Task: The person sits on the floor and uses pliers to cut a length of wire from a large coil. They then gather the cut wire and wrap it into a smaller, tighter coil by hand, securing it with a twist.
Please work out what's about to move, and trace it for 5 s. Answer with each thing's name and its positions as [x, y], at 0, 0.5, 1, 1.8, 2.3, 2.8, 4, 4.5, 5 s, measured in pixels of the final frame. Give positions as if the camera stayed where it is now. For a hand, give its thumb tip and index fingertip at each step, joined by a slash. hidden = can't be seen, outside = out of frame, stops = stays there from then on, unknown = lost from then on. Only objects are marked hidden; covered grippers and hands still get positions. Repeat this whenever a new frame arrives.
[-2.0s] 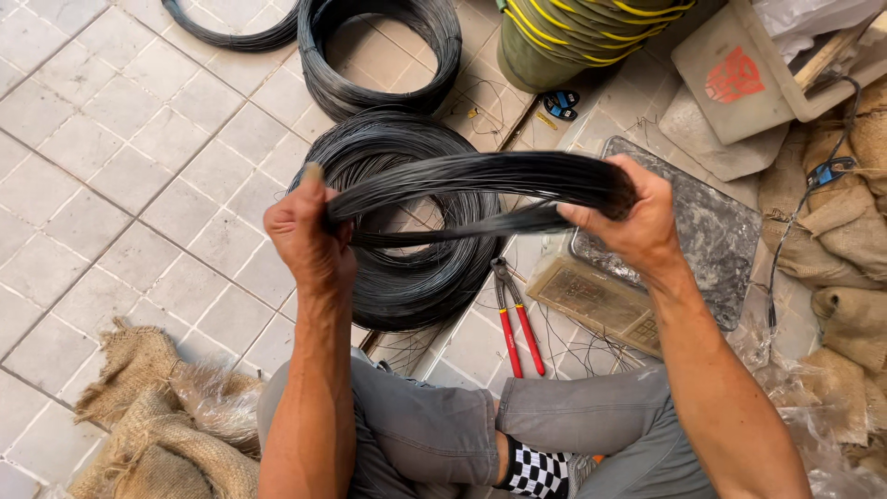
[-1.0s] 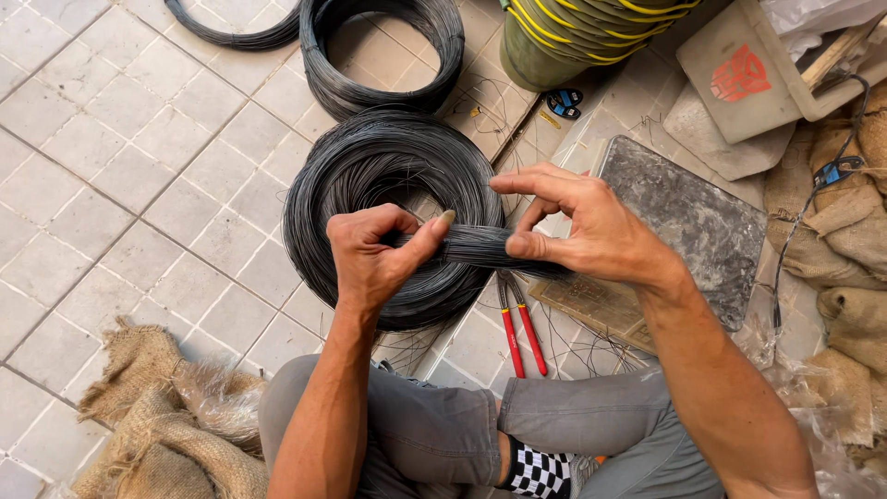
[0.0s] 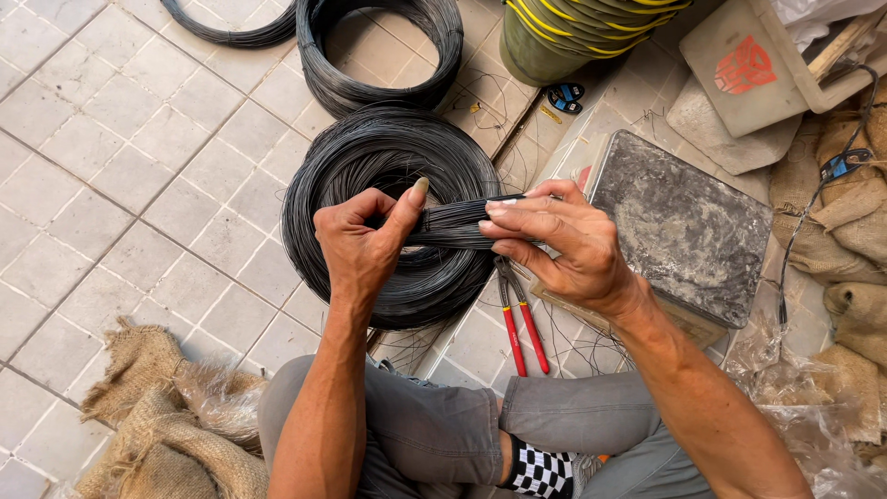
small coil of black wire: [460, 227] [463, 233] [465, 237] [463, 243] [461, 242] [459, 238] [460, 240] [453, 237] [485, 208]
left hand: [419, 194]/[403, 236] [435, 210]/[408, 247] [435, 211]/[408, 246] [445, 218]/[412, 250] [440, 214]/[410, 245] [440, 214]/[411, 247] [445, 219]/[413, 249] [425, 209]/[405, 244] [316, 187]/[345, 230]
right hand: [499, 249]/[496, 223] [491, 246]/[464, 204] [523, 229]/[525, 191] [480, 292]/[465, 240] [492, 285]/[474, 206] [487, 278]/[483, 249] [490, 260]/[473, 240] [479, 252]/[473, 208] [567, 227]/[580, 220]

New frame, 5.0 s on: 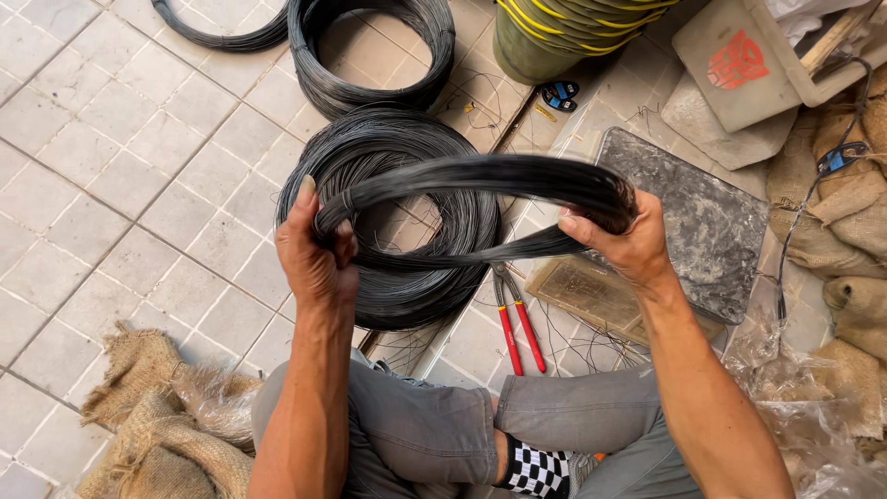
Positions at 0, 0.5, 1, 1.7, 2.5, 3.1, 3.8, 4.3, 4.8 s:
small coil of black wire: [474, 208] [448, 243] [446, 229] [464, 214] [456, 217] [458, 216] [461, 215] [461, 221] [447, 240]
short thin tie wire: hidden hidden hidden hidden [544, 334] [543, 246] [509, 259] [503, 217] [488, 221]
left hand: [304, 190]/[334, 232] [455, 266]/[429, 198] [457, 272]/[430, 206] [414, 227]/[391, 230] [423, 229]/[395, 226] [429, 234]/[398, 224] [450, 245]/[420, 212] [471, 259]/[438, 212] [500, 273]/[440, 241]
right hand: [558, 226]/[571, 218] [479, 245]/[516, 255] [462, 243]/[488, 226] [563, 326]/[560, 325] [537, 351]/[542, 338] [552, 270]/[539, 256] [520, 278]/[510, 271] [516, 232]/[508, 229] [494, 236]/[487, 225]

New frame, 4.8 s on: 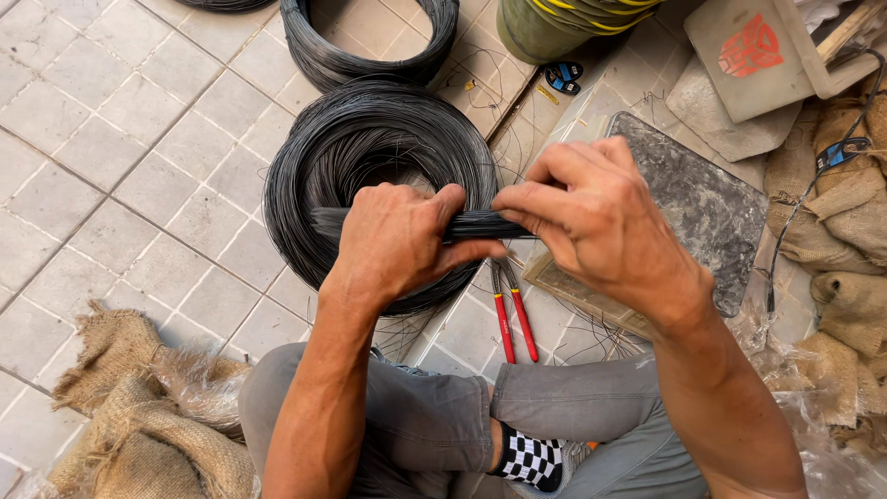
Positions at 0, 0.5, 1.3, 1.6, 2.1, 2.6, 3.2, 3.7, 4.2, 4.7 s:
small coil of black wire: [450, 225] [444, 221] [447, 212] [457, 219] [464, 233] [452, 218] [453, 222] [462, 214] [459, 222] [497, 240]
short thin tie wire: [499, 205] [478, 191] [470, 228] [501, 245] [481, 222] [498, 239] [495, 216] [487, 179] hidden hidden
left hand: [505, 261]/[443, 225] [475, 205]/[439, 232] [461, 189]/[438, 226] [496, 197]/[459, 236] [520, 251]/[512, 226] [494, 216]/[444, 238] [494, 215]/[486, 201] [491, 223]/[498, 190] [484, 228]/[459, 231] [502, 214]/[498, 195]
right hand: [505, 222]/[497, 210] [474, 201]/[462, 204] [445, 279]/[435, 264] [513, 285]/[516, 279] [484, 244]/[481, 226] [511, 306]/[512, 311] [496, 224]/[512, 224] [481, 184]/[483, 176] [468, 274]/[489, 244] [523, 224]/[529, 216]

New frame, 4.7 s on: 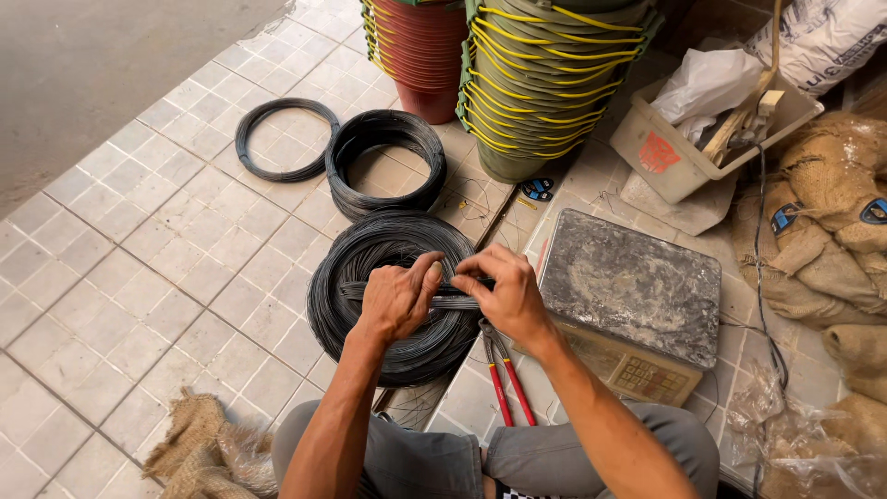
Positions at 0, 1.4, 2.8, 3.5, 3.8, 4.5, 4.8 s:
small coil of black wire: [441, 297] [461, 286] [453, 289] [417, 316] [417, 307] [466, 349] [475, 356]
left hand: [439, 278]/[444, 269] [490, 267]/[485, 258] [457, 298]/[423, 293] [430, 340]/[416, 340] [422, 337]/[413, 338] [452, 348]/[454, 328] [471, 417]/[475, 380]
right hand: [453, 283]/[459, 278] [465, 333]/[477, 313] [482, 308]/[508, 270] [445, 303]/[445, 292] [436, 361]/[461, 370] [462, 393]/[506, 408] [479, 384]/[504, 386]

